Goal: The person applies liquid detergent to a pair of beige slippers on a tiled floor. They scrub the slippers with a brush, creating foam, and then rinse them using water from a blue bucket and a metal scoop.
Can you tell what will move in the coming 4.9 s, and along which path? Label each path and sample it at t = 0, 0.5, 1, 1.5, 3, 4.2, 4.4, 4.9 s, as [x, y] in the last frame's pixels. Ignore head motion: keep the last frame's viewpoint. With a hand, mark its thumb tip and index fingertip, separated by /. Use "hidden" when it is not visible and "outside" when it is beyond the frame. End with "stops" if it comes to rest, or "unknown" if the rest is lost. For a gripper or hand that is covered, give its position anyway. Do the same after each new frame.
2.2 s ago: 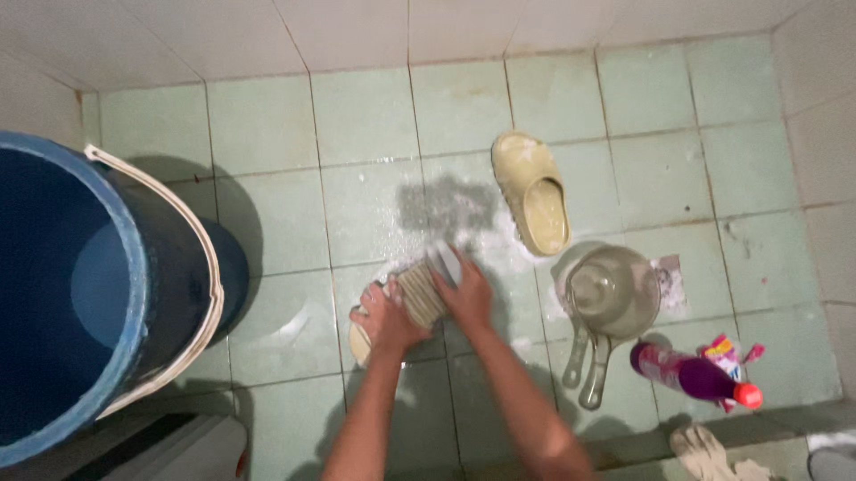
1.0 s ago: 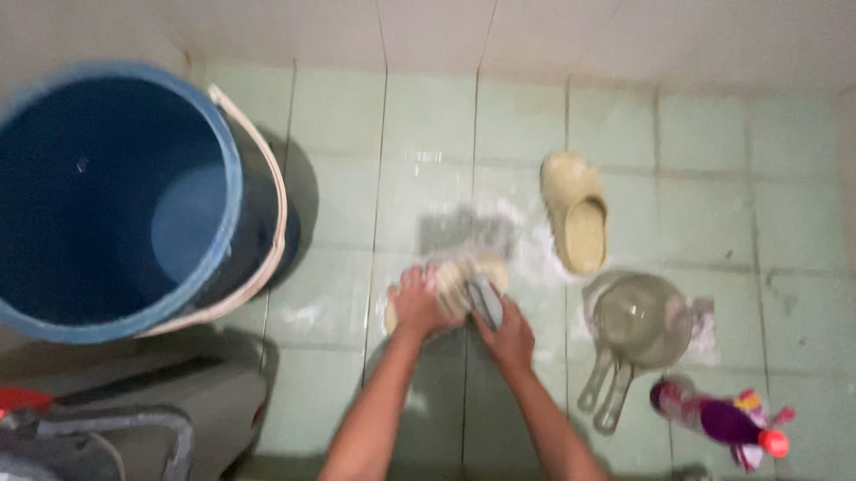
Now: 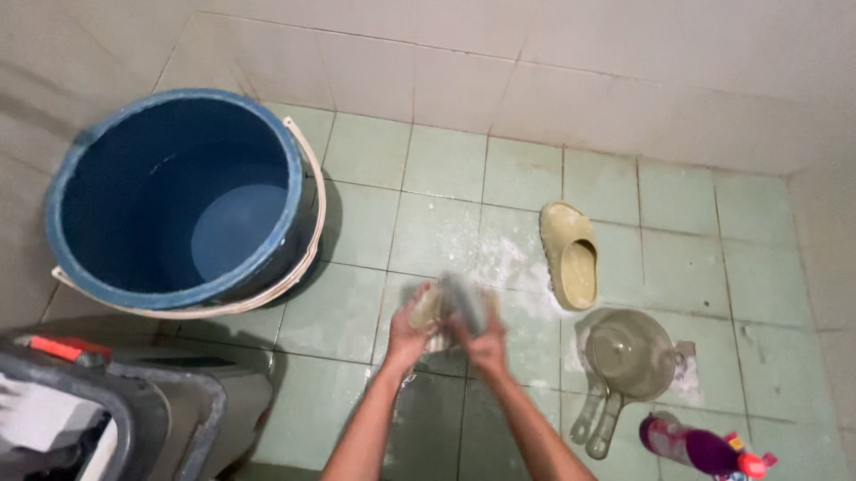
beige slipper: [448, 313] [449, 331] [447, 335] [453, 338] [438, 273] [414, 282] [429, 282] [462, 276]
grey scrub brush: [464, 305] [484, 331] [487, 332] [523, 340] [504, 351] stops
translucent grey water scoop: [629, 357] [629, 357] [629, 357] [629, 357] [453, 206] [264, 115] [338, 92] [489, 164]
left hand: [437, 330]/[429, 294] [419, 332]/[413, 305] [414, 334]/[410, 313] [424, 334]/[407, 316] [415, 240]/[399, 222] [408, 241]/[402, 233] [429, 251]/[420, 239] [470, 247]/[467, 235]
right hand: [464, 319]/[475, 305] [473, 341]/[491, 330] [476, 349]/[493, 343] [514, 352]/[535, 331] [464, 264]/[476, 260] [279, 178]/[288, 180] [349, 160]/[362, 169] [486, 223]/[505, 242]

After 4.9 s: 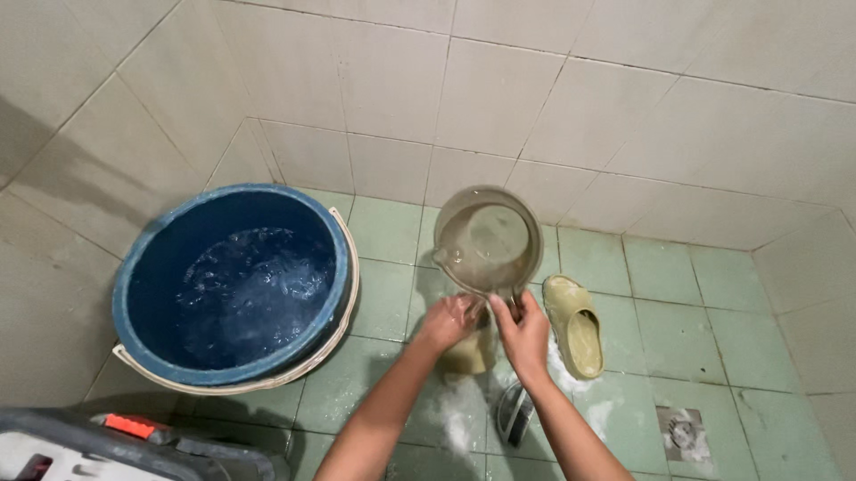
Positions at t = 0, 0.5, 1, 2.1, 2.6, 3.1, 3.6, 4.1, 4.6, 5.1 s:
beige slipper: [467, 345] [456, 349] [451, 353] [407, 300] [400, 309] [419, 311] [398, 388] [394, 375] [412, 383] [424, 369]
translucent grey water scoop: [488, 243] [513, 267] [491, 239] [530, 334] [525, 339] [534, 351] [262, 255] [239, 309] [232, 215] [401, 223]
left hand: [473, 317]/[470, 306] [455, 316]/[452, 293] [455, 312]/[462, 297] [388, 255]/[392, 269] [377, 266]/[385, 277] [387, 290]/[384, 278] [389, 334]/[385, 316] [397, 333]/[386, 321] [414, 330]/[397, 319] [435, 328]/[426, 318]
right hand: [495, 298]/[511, 315] [529, 319]/[555, 328] [521, 295]/[543, 302] [519, 385]/[520, 389] [515, 387]/[516, 390] [523, 391]/[520, 394] [324, 304]/[334, 297] [274, 312]/[280, 305] [269, 259]/[279, 267] [395, 296]/[409, 283]

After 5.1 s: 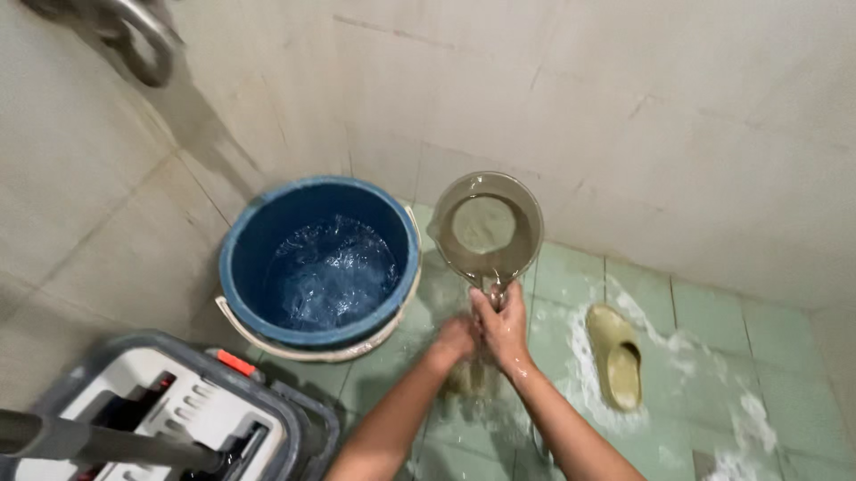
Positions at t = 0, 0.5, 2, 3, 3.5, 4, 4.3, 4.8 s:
beige slipper: [471, 370] [491, 359] [499, 353] [456, 380] [430, 393] [414, 384] [407, 401] [408, 400]
beige slipper: [615, 357] [615, 357] [615, 357] [551, 333] [463, 326] stops
translucent grey water scoop: [487, 227] [535, 280] [549, 307] [605, 298] [533, 269] [292, 212] [312, 293] [315, 296]
left hand: [488, 333]/[479, 322] [492, 335]/[493, 325] [483, 344]/[482, 320] [450, 347]/[449, 350] [427, 336]/[417, 323] [431, 367]/[427, 339] [435, 364]/[432, 331] [439, 369]/[437, 331]
right hand: [475, 292]/[488, 283] [523, 330]/[532, 334] [527, 348]/[532, 357] [571, 326]/[564, 327] [511, 312]/[507, 308] [351, 248]/[354, 240] [357, 299]/[357, 289] [348, 296]/[349, 286]

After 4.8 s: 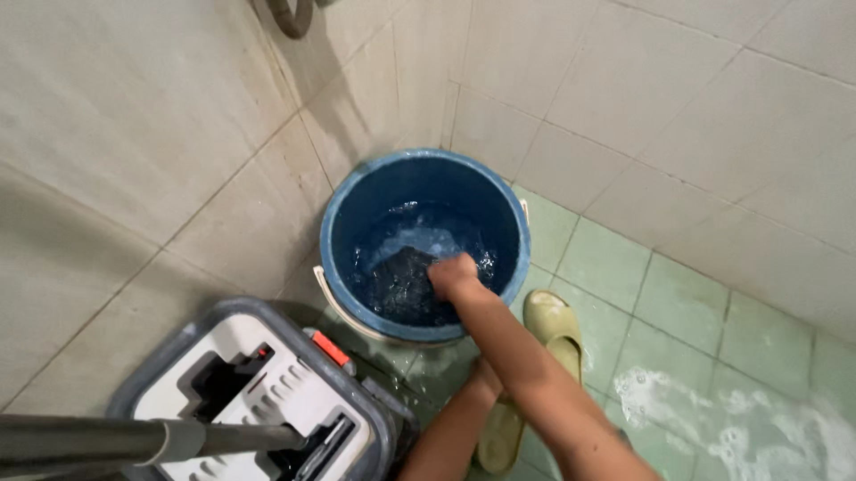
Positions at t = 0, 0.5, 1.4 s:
beige slipper: [502, 425] [514, 408] [547, 421]
beige slipper: [555, 341] [555, 341] [573, 362]
translucent grey water scoop: [404, 282] [410, 217] [660, 302]
left hand: [522, 384]/[523, 341] [510, 398]/[521, 356] [581, 333]/[570, 311]
right hand: [437, 289]/[439, 277] [456, 247]/[466, 264] [691, 369]/[704, 377]

